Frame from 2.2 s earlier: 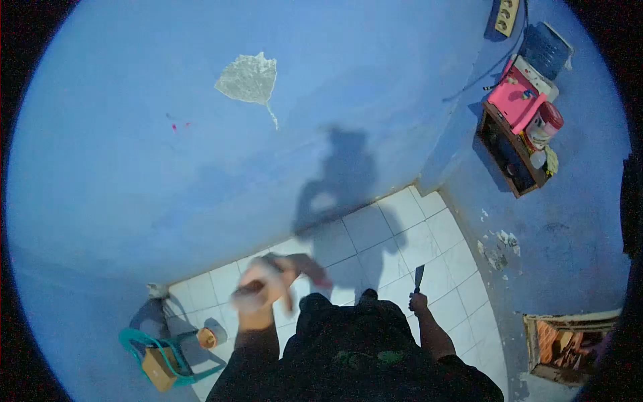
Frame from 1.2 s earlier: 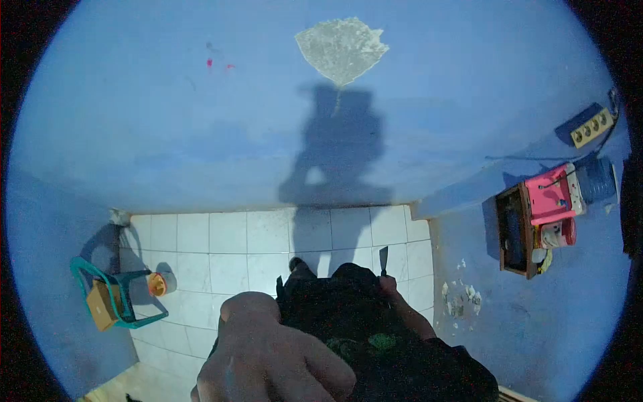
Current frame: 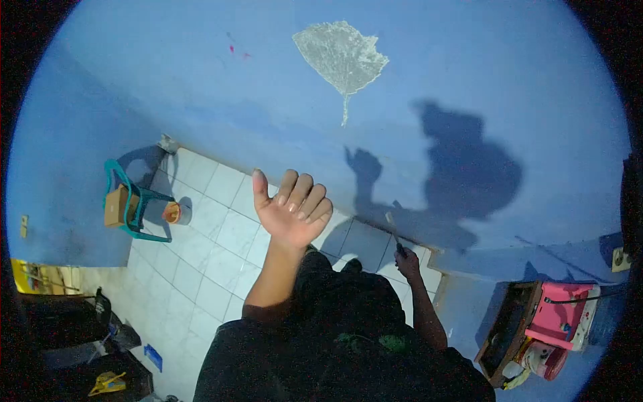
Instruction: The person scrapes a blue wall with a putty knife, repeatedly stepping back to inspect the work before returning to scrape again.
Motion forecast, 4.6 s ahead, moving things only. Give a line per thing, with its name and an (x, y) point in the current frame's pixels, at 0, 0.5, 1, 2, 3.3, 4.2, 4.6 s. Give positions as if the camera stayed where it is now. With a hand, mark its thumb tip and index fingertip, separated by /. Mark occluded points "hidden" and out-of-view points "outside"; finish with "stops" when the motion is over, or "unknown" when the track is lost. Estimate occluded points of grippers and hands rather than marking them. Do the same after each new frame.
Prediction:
metal putty knife with black handle: (398, 241) (372, 219) (356, 162) (353, 123) (352, 123) (350, 127) (345, 120)
left hand: (256, 172)/(281, 205) (305, 248)/(299, 250) (305, 228)/(306, 229) (341, 103)/(353, 110) (336, 101)/(349, 112) (334, 100)/(348, 110) (329, 94)/(345, 99)
right hand: (395, 253)/(397, 254) (369, 228)/(374, 227) (358, 180)/(359, 172) (358, 149)/(364, 137) (352, 147)/(359, 134) (350, 150)/(355, 138) (347, 147)/(350, 138)

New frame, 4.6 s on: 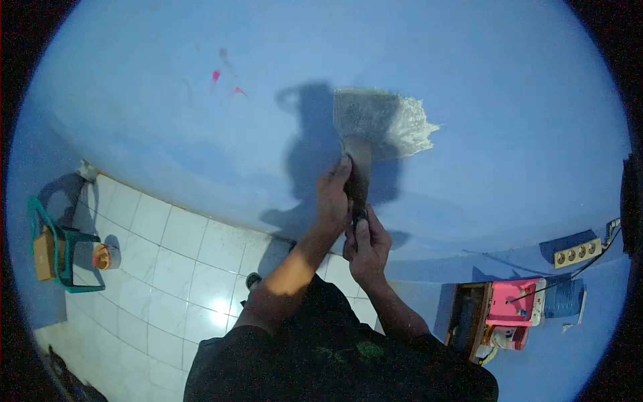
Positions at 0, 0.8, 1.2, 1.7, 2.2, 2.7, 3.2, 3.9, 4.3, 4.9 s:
metal putty knife with black handle: (359, 192) (355, 192) (350, 187) (349, 186) (348, 191) (346, 180) (342, 176) (342, 166) (338, 177) (318, 281)
left hand: (343, 160)/(358, 167) (341, 155)/(352, 169) (339, 153)/(350, 166) (338, 153)/(350, 165) (337, 151)/(349, 165) (335, 136)/(346, 159) (331, 130)/(345, 151) (332, 119)/(342, 144) (329, 120)/(337, 139) (252, 270)/(254, 274)
right hand: (364, 223)/(357, 208) (356, 220)/(350, 205) (354, 218)/(348, 200) (347, 216)/(345, 197) (347, 215)/(343, 196) (344, 210)/(336, 192) (341, 207)/(332, 191) (341, 203)/(335, 183) (335, 206)/(332, 181) (318, 287)/(318, 282)

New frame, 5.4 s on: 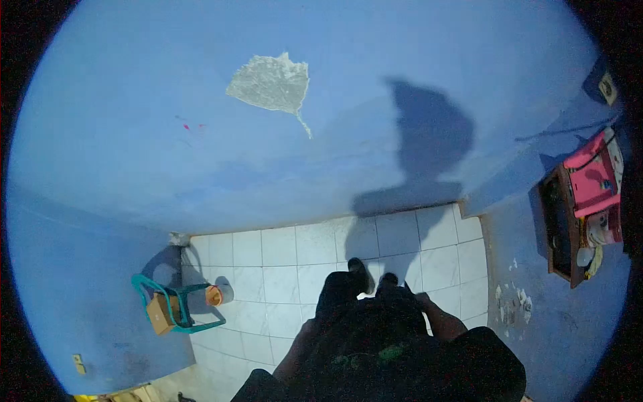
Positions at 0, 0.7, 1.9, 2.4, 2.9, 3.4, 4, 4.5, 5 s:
metal putty knife with black handle: (410, 291) (357, 241) (285, 180) (275, 170) (274, 151) (275, 141) (273, 144) (274, 149) (278, 143)
left hand: (319, 318)/(320, 322) (276, 248)/(282, 250) (287, 182)/(288, 189) (276, 170)/(277, 178) (275, 148)/(275, 159) (270, 132)/(271, 151) (270, 132)/(272, 151) (273, 133)/(275, 155) (277, 129)/(276, 150)
right hand: (410, 303)/(413, 303) (355, 247)/(353, 253) (295, 227)/(296, 227) (320, 215)/(316, 213) (297, 127)/(286, 134) (305, 121)/(290, 125) (306, 119)/(288, 127) (308, 121)/(290, 133) (312, 116)/(293, 127)

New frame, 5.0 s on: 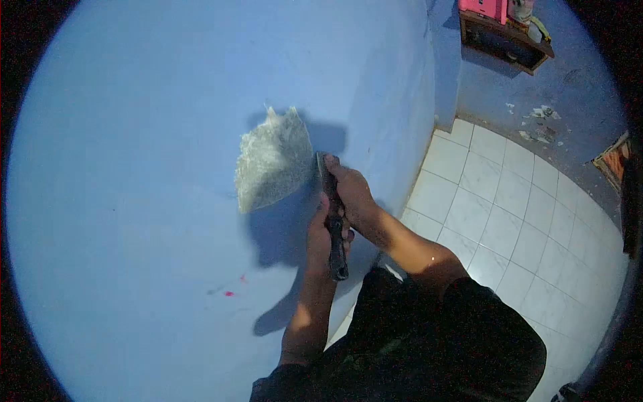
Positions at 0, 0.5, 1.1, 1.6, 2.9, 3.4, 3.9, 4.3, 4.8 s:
metal putty knife with black handle: (332, 209) (340, 215) (333, 214) (332, 220) (331, 234) (331, 237) (328, 233) stops
left hand: (318, 198)/(339, 214) (329, 201)/(348, 217) (318, 204)/(340, 219) (320, 204)/(342, 219) (321, 214)/(340, 235) (317, 217)/(336, 238) (314, 214)/(334, 233) (321, 218)/(339, 237) (317, 212)/(338, 230)
right hand: (330, 158)/(325, 185) (332, 160)/(331, 187) (325, 163)/(320, 183) (327, 161)/(322, 183) (332, 182)/(325, 204) (327, 187)/(319, 205) (326, 180)/(320, 202) stops

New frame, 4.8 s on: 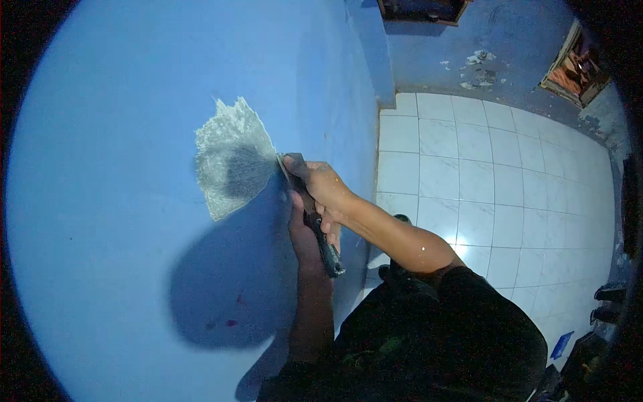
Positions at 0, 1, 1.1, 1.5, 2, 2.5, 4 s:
left hand: (288, 195)/(317, 206) (288, 193)/(314, 204) (288, 196)/(314, 205) (293, 199)/(316, 202) (291, 183)/(320, 194) (289, 192)/(311, 200) (290, 188)/(315, 189)
right hand: (289, 157)/(293, 184) (288, 156)/(292, 185) (291, 157)/(293, 186) (288, 160)/(293, 186) (293, 140)/(296, 173) (284, 157)/(286, 178) (281, 142)/(290, 176)

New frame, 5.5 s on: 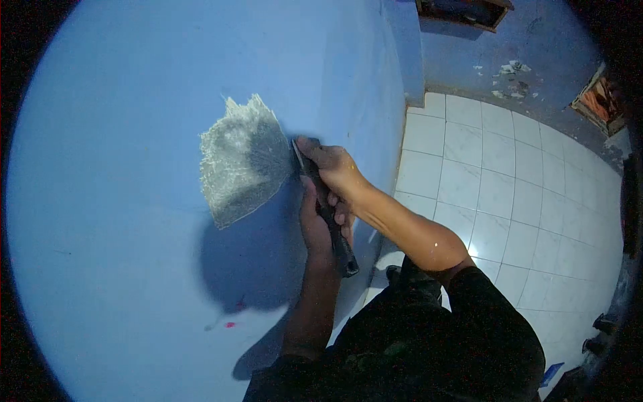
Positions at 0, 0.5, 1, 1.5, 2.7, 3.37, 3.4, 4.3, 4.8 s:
metal putty knife with black handle: (323, 202) (320, 203) (326, 206) (356, 209) (451, 309) (502, 201) (503, 198) (452, 178) (500, 215)
left hand: (305, 185)/(332, 203) (299, 186)/(327, 197) (306, 188)/(331, 192) (346, 197)/(361, 215) (453, 301)/(455, 304) (505, 194)/(505, 203) (506, 192)/(506, 201) (449, 168)/(453, 174) (490, 216)/(492, 215)
right hand: (304, 141)/(311, 178) (300, 140)/(303, 176) (301, 149)/(310, 184) (354, 156)/(351, 183) (548, 255)/(543, 248) unknown

